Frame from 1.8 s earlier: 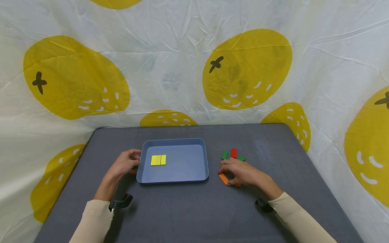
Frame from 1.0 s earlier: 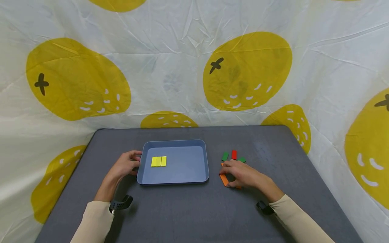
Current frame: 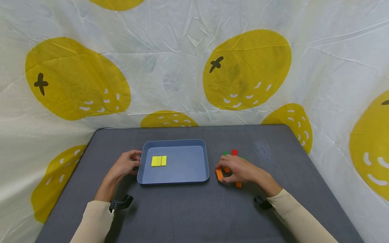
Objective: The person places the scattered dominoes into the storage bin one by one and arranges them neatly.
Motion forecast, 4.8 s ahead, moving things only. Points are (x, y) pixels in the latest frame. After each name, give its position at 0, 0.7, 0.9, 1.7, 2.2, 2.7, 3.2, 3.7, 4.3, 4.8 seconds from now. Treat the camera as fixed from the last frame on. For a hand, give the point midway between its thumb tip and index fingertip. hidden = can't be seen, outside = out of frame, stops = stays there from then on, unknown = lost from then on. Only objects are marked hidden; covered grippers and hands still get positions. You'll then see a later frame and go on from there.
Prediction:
orange domino: (219, 174) (208, 165) (204, 163) (188, 157) (179, 157) (173, 158) (169, 159) stops
right hand: (222, 176) (211, 168) (207, 165) (191, 158) (182, 159) (175, 160) (173, 162) (170, 163) (178, 157) (187, 155)

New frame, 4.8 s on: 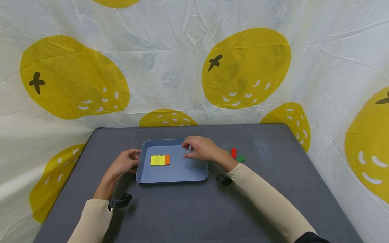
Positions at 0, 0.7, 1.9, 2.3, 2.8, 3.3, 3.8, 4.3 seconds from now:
orange domino: (225, 167) (225, 167) (225, 167) (225, 164) (226, 164) (226, 165) (221, 163) (215, 160)
right hand: (186, 154) (206, 155) (227, 165) (230, 167) (230, 167) (229, 167) (225, 165) (218, 162)

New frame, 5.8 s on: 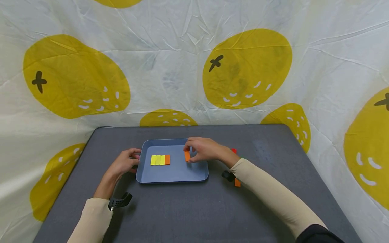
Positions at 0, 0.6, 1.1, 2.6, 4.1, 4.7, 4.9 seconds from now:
orange domino: (187, 156) (178, 157) (174, 159) stops
right hand: (190, 158) (181, 159) (177, 161) (193, 155) (234, 172) (238, 181) (238, 181)

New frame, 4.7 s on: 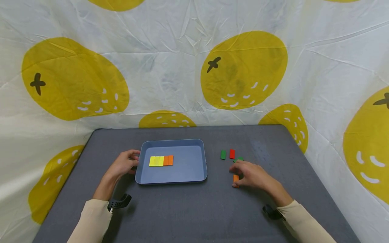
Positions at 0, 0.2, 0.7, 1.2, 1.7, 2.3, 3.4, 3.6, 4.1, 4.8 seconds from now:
orange domino: (236, 179) (236, 179) (236, 179) (236, 179) (234, 177) (223, 167) (206, 156) (202, 155) (191, 153) (180, 154)
right hand: (236, 180) (237, 181) (237, 182) (238, 182) (236, 180) (226, 170) (208, 158) (204, 157) (192, 155) (182, 156)

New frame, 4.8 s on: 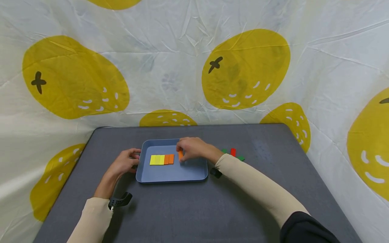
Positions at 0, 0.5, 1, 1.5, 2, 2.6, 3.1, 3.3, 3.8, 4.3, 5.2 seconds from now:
right hand: (183, 158) (179, 160) (177, 160) (181, 157) (196, 152) (215, 150) (223, 151) (225, 152) stops

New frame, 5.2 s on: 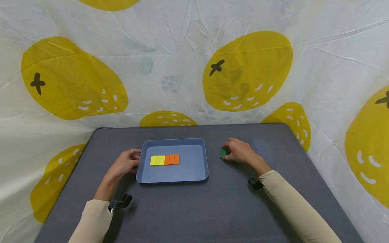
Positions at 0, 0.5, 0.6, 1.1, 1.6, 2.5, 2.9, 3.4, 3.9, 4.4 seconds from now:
green domino: (223, 153) (217, 150) (214, 149) (201, 148) (189, 152) (181, 157) stops
right hand: (227, 154) (219, 151) (217, 150) (204, 150) (192, 153) (184, 160) (183, 161) (188, 155) (199, 153) (211, 152)

